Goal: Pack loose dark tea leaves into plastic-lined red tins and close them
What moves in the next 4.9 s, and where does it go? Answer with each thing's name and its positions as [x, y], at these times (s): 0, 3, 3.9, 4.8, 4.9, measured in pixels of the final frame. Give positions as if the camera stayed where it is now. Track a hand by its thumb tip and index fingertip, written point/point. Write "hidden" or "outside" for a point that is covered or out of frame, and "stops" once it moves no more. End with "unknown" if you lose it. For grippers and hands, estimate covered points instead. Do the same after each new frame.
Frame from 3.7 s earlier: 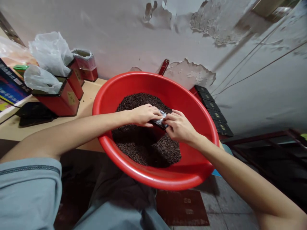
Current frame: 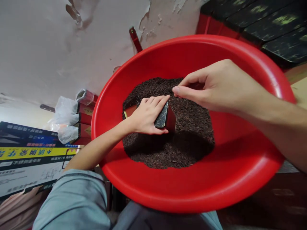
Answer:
red tea tin with plastic liner: [168, 121] hidden hidden outside outside
black tin lid: [161, 115] hidden hidden outside outside
red tea tin with plastic liner: [82, 134] [83, 141] [107, 106] [152, 114] [152, 113]
left hand: [170, 136]/[171, 97] [62, 139]/[43, 136] [79, 152]/[65, 129] [119, 109]/[126, 107] [122, 108]/[125, 104]
right hand: [173, 88]/[174, 94] [93, 145]/[91, 143] [79, 88]/[89, 93] [142, 102]/[145, 96] [137, 103]/[147, 95]

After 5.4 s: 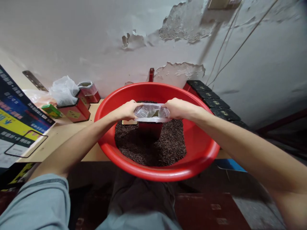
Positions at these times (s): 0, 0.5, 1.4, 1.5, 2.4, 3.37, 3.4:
left hand: [136, 119]/[143, 106] [138, 123]/[148, 109] [139, 115]/[141, 113] [140, 112]/[140, 112] [139, 124]/[143, 124] [137, 135]/[138, 133] [137, 135]/[137, 134]
right hand: [170, 116]/[164, 114] [159, 127]/[153, 110] [154, 132]/[148, 115] [153, 132]/[146, 116] [160, 139]/[159, 122] [158, 121]/[162, 112] [159, 120]/[162, 112]

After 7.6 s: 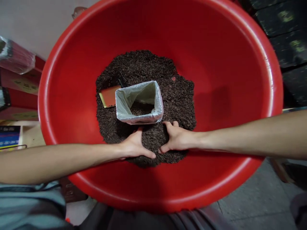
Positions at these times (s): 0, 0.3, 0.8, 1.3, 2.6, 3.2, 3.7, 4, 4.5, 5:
left hand: [154, 155]/[147, 128] [156, 156]/[150, 127] [154, 160]/[151, 128] [137, 175]/[139, 130] [114, 149]/[117, 115] [139, 154]/[131, 123] [138, 166]/[144, 134] unknown
right hand: [157, 153]/[160, 125] [159, 154]/[160, 124] [155, 159]/[151, 132] [141, 175]/[139, 133] [176, 103]/[173, 76] [167, 124]/[169, 105] [149, 159]/[148, 140] [147, 160]/[147, 138] [139, 167]/[135, 147] [132, 91]/[126, 85]

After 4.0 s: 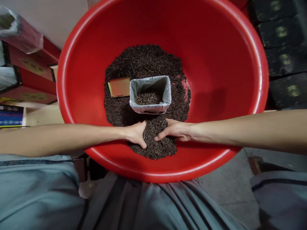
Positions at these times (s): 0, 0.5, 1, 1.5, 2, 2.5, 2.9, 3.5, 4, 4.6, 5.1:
red tea tin with plastic liner: [150, 96] [150, 96] [150, 96] [150, 96] [150, 96] [150, 96] [150, 96] [150, 96] [146, 103] [146, 104] [142, 109]
right hand: [153, 143]/[152, 127] [150, 145]/[145, 130] [155, 80]/[151, 74] [180, 44]/[176, 51] [160, 80]/[163, 72] [159, 141]/[157, 128] [158, 141]/[154, 123] [148, 86]/[142, 78] [138, 105]/[132, 91] [139, 98]/[131, 81] [149, 107]/[129, 95]

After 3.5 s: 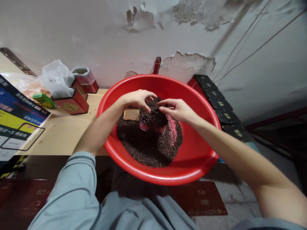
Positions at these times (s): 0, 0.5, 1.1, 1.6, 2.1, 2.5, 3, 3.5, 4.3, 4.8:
red tea tin with plastic liner: [153, 122] [151, 125] [151, 125] [148, 127] [149, 125] [147, 122] [152, 121] [156, 120] [155, 119] [152, 122]
left hand: [149, 112]/[157, 99] [133, 103]/[138, 97] [136, 107]/[143, 103] [139, 107]/[145, 101] [139, 110]/[144, 103] [147, 111]/[150, 104] [151, 121]/[153, 110] [156, 130]/[165, 121] [165, 133]/[161, 123] [149, 111]/[155, 112]
right hand: [157, 110]/[154, 106] [146, 124]/[143, 115] [148, 119]/[144, 109] [153, 126]/[143, 115] [152, 123]/[144, 118] [157, 115]/[150, 109] [175, 102]/[167, 100] unknown

